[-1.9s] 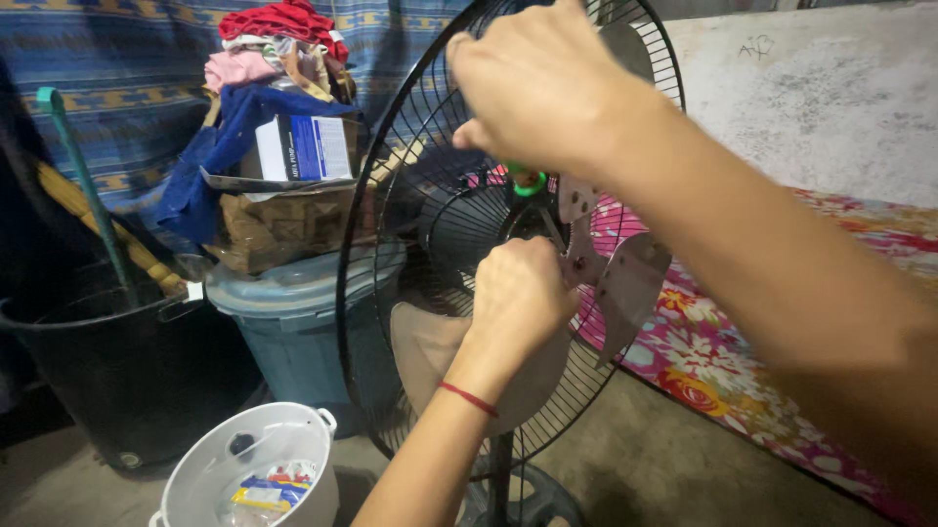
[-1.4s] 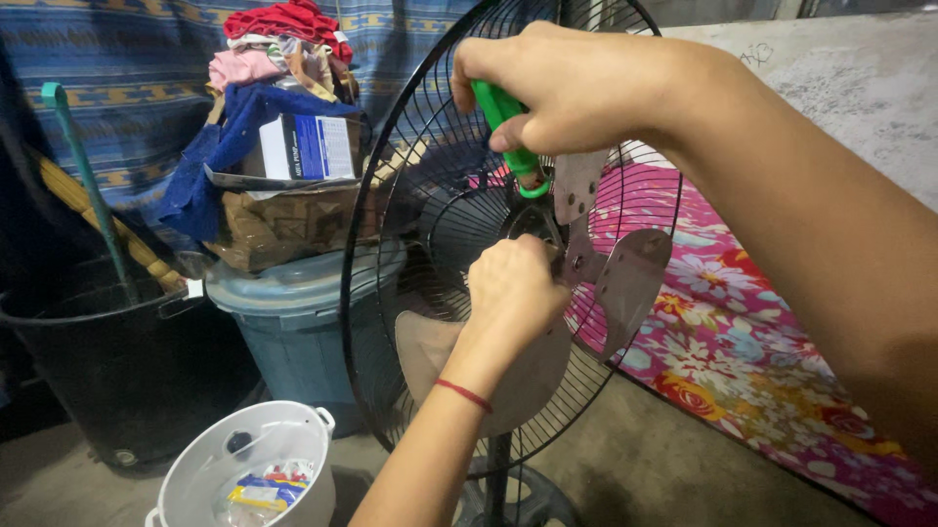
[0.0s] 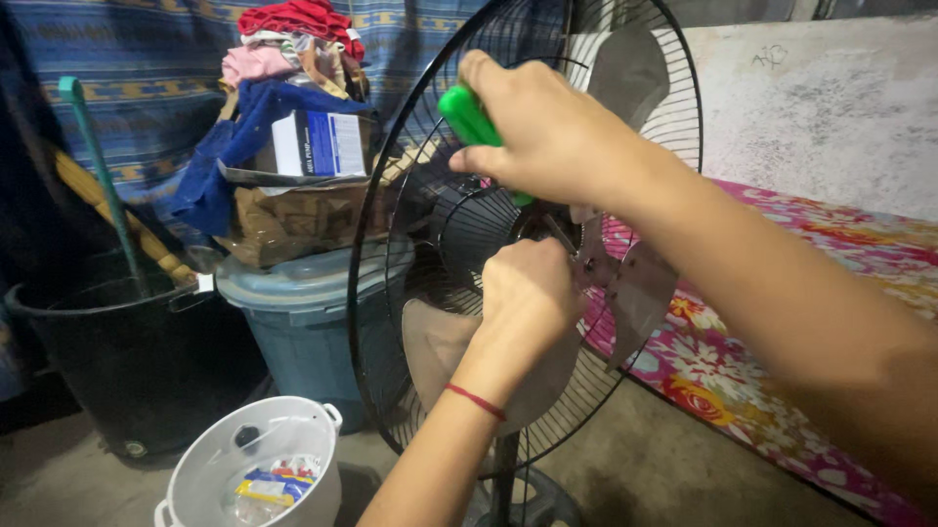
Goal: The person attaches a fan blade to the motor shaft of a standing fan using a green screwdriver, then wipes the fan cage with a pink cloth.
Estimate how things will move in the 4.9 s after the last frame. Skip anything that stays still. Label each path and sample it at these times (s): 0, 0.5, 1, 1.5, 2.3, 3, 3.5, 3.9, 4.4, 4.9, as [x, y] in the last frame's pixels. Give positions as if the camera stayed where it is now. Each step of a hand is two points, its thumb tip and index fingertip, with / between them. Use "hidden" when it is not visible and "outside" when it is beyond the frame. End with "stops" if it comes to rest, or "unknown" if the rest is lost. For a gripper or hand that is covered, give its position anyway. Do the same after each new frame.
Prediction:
green-handled screwdriver: [510, 183] [679, 185] [615, 238] [622, 240] [610, 226] [591, 224] [555, 145] [572, 123] [598, 51] [609, 69]
grey three-wing fan blade: [589, 266] [580, 256] [577, 264] [584, 269] [577, 255] [581, 259] [587, 270] [600, 243] [580, 251] [568, 277]
black standing fan with rear cage: [513, 237] [513, 237] [513, 237] [513, 237] [513, 237] [496, 232] [492, 227] [534, 155] [547, 88] [558, 105]
left hand: [571, 287]/[554, 278] [562, 248]/[566, 238] [568, 256]/[573, 239] [591, 270]/[570, 248] [578, 248]/[567, 254] [561, 303]/[550, 280] [547, 289]/[540, 278] [617, 329]/[631, 293] [600, 232]/[591, 251] [588, 271]/[545, 283]
right hand: [450, 163]/[474, 91] [626, 202]/[635, 158] [581, 259]/[589, 250] [594, 267]/[589, 244] [580, 258]/[579, 249] [597, 209]/[560, 145] [526, 102]/[511, 28] [539, 67]/[528, 6] [571, 29]/outside [599, 61]/[601, 20]

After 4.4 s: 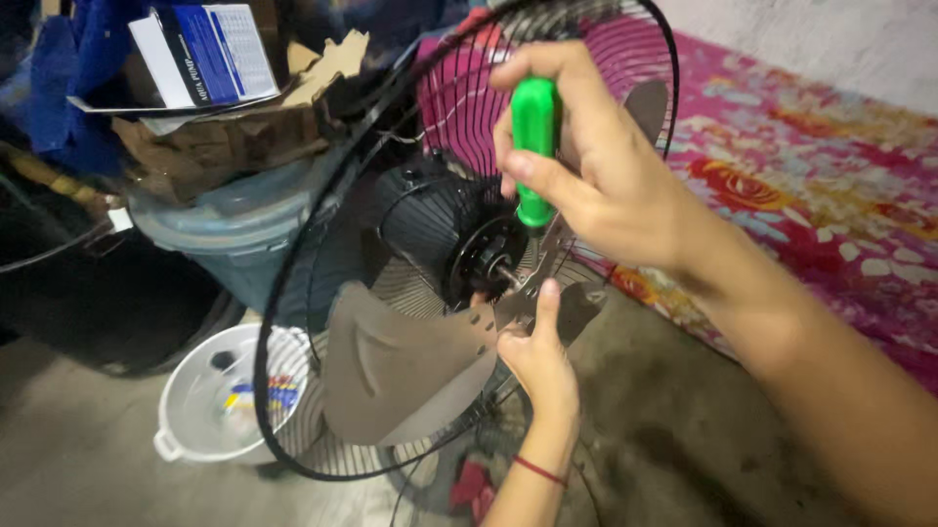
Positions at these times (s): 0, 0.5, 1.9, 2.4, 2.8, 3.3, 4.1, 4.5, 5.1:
green-handled screwdriver: [533, 202] [558, 181] [554, 208] [549, 245] [558, 259] [553, 267] [564, 258] [585, 251] [577, 256]
grey three-wing fan blade: [531, 297] [522, 301] [531, 330] [541, 334] [539, 340] [535, 344] [540, 356] stops
black standing fan with rear cage: [472, 246] [499, 209] stops
left hand: [549, 289]/[544, 289] [540, 304]/[501, 300] [530, 323]/[521, 320] [546, 332]/[529, 329] [548, 347]/[529, 336] [516, 351]/[519, 343] [532, 358]/[532, 351] [530, 357]/[533, 350] [540, 349]/[538, 346]
right hand: [507, 166]/[502, 83] [551, 161]/[561, 103] [540, 184]/[550, 139] [583, 223]/[553, 210] [609, 239]/[574, 232] [597, 263]/[556, 260] [591, 266]/[571, 242] [606, 250]/[579, 220] [601, 259]/[574, 235]

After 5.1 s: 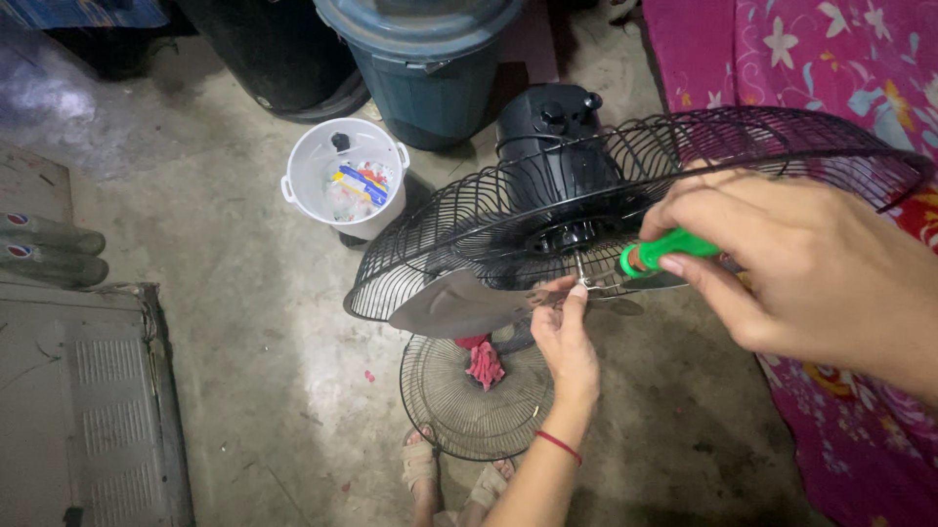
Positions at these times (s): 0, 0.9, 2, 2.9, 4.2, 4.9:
green-handled screwdriver: [645, 256] [629, 263] [622, 239] [640, 226] [641, 223] [619, 238]
grey three-wing fan blade: [582, 290] [576, 289] [580, 278] [585, 278] [588, 271] [591, 273]
right hand: [671, 271]/[655, 233] [651, 265]/[673, 234] [713, 237]/[650, 236] [695, 220]/[667, 196] [687, 240]/[715, 191] [624, 248]/[651, 214]

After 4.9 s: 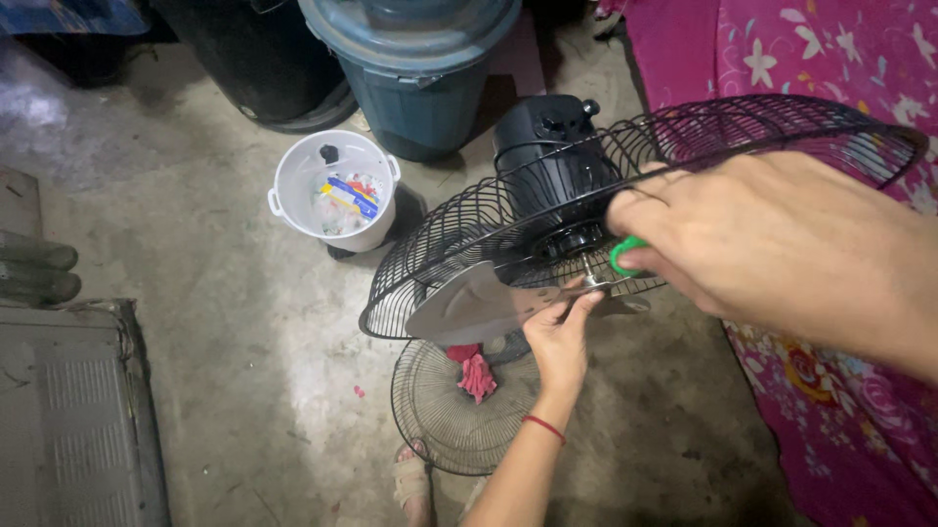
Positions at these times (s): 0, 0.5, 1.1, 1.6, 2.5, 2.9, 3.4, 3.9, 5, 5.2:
green-handled screwdriver: [629, 256] [632, 247] [646, 235] [644, 248] [642, 264] [642, 271] [637, 280] [655, 274] hidden hidden
grey three-wing fan blade: [591, 287] [586, 286] [590, 279] [586, 285] [576, 284] [572, 278] [564, 294] [564, 297] [573, 296] [577, 296]
left hand: [594, 297]/[591, 286] [589, 291]/[579, 318] [586, 291]/[569, 315] [590, 291]/[580, 308] [577, 292]/[567, 305] [574, 287]/[566, 283] [567, 304]/[553, 318] [570, 303]/[558, 294] [577, 305]/[572, 293] [579, 301]/[571, 291]
right hand: [634, 266]/[659, 234] [647, 265]/[650, 209] [645, 238]/[650, 216] [671, 263]/[649, 244] [679, 279]/[689, 267] [689, 279]/[667, 251] [684, 278]/[646, 250] [695, 293]/[682, 273] [664, 284]/[664, 274] [675, 255]/[698, 253]

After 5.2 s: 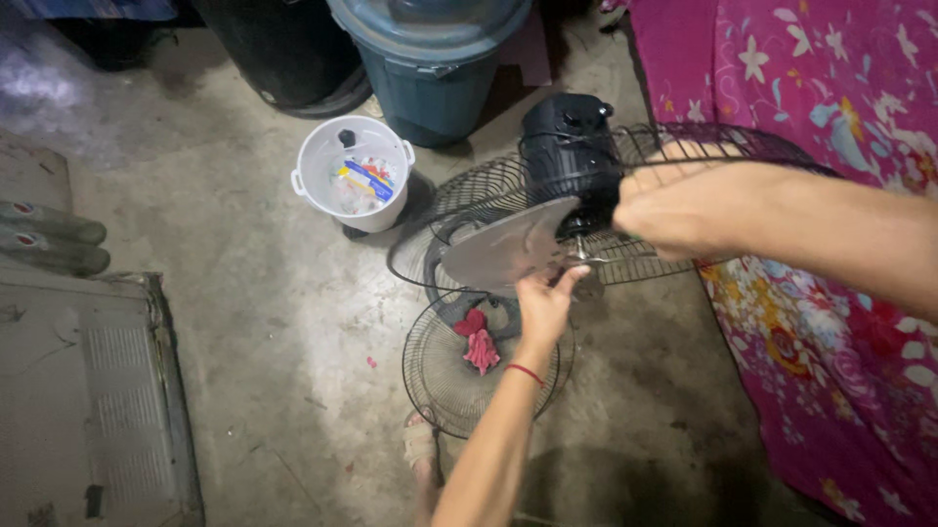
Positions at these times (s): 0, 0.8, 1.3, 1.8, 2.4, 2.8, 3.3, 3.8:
green-handled screwdriver: hidden [676, 217] [702, 252] [664, 341] [592, 343] [562, 343] [521, 347] [597, 333]
grey three-wing fan blade: [580, 262] [583, 247] [575, 240] [549, 257] stops
black standing fan with rear cage: [575, 190] [575, 190] [575, 190] [575, 190] [513, 269] [514, 311] [493, 342] [493, 342]
left hand: [582, 267]/[575, 259] [582, 259]/[572, 249] [581, 249]/[569, 245] [498, 302]/[495, 302] [493, 327]/[497, 329] [476, 330]/[474, 332] [472, 337]/[478, 332] [485, 377]/[474, 367]
right hand: [669, 219]/[689, 216] [750, 237]/[711, 198] [735, 282]/[712, 241] [671, 360]/[679, 349] [574, 351]/[592, 342] [549, 344]/[569, 340] [501, 351]/[517, 344] [591, 334]/[600, 330]

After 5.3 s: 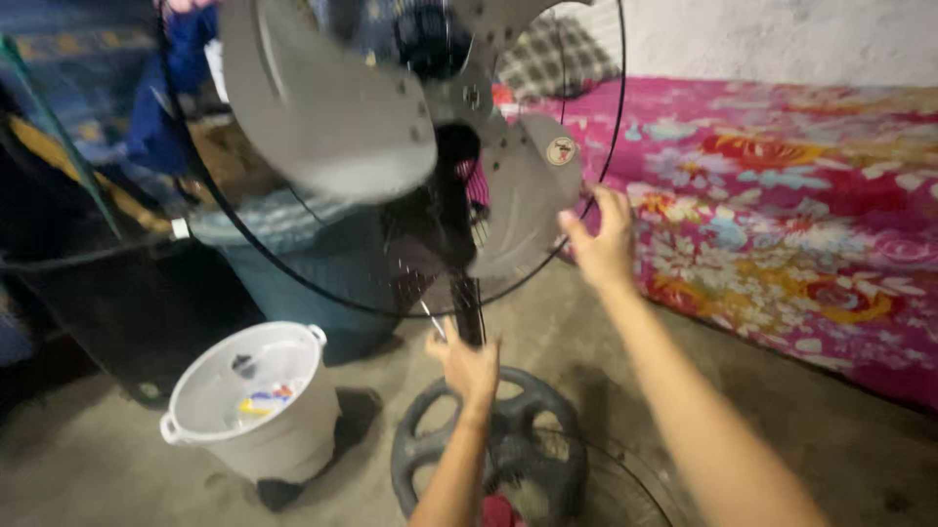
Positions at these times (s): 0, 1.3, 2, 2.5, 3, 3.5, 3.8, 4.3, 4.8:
green-handled screwdriver: [443, 334] [483, 324] outside outside outside outside stops
black standing fan with rear cage: [437, 88] [498, 245] [501, 402] stops
dark red cloth: [497, 511] [497, 511] [497, 511] [497, 511] [497, 511] [497, 511] outside outside outside
left hand: [495, 336]/[441, 313] [497, 304]/[466, 282] outside outside/[454, 513] outside outside/[432, 510] outside outside outside
right hand: [569, 212]/[599, 179] [610, 228]/[615, 215] outside/[529, 515] outside [548, 518]/[541, 497] outside/[579, 519] outside outside outside

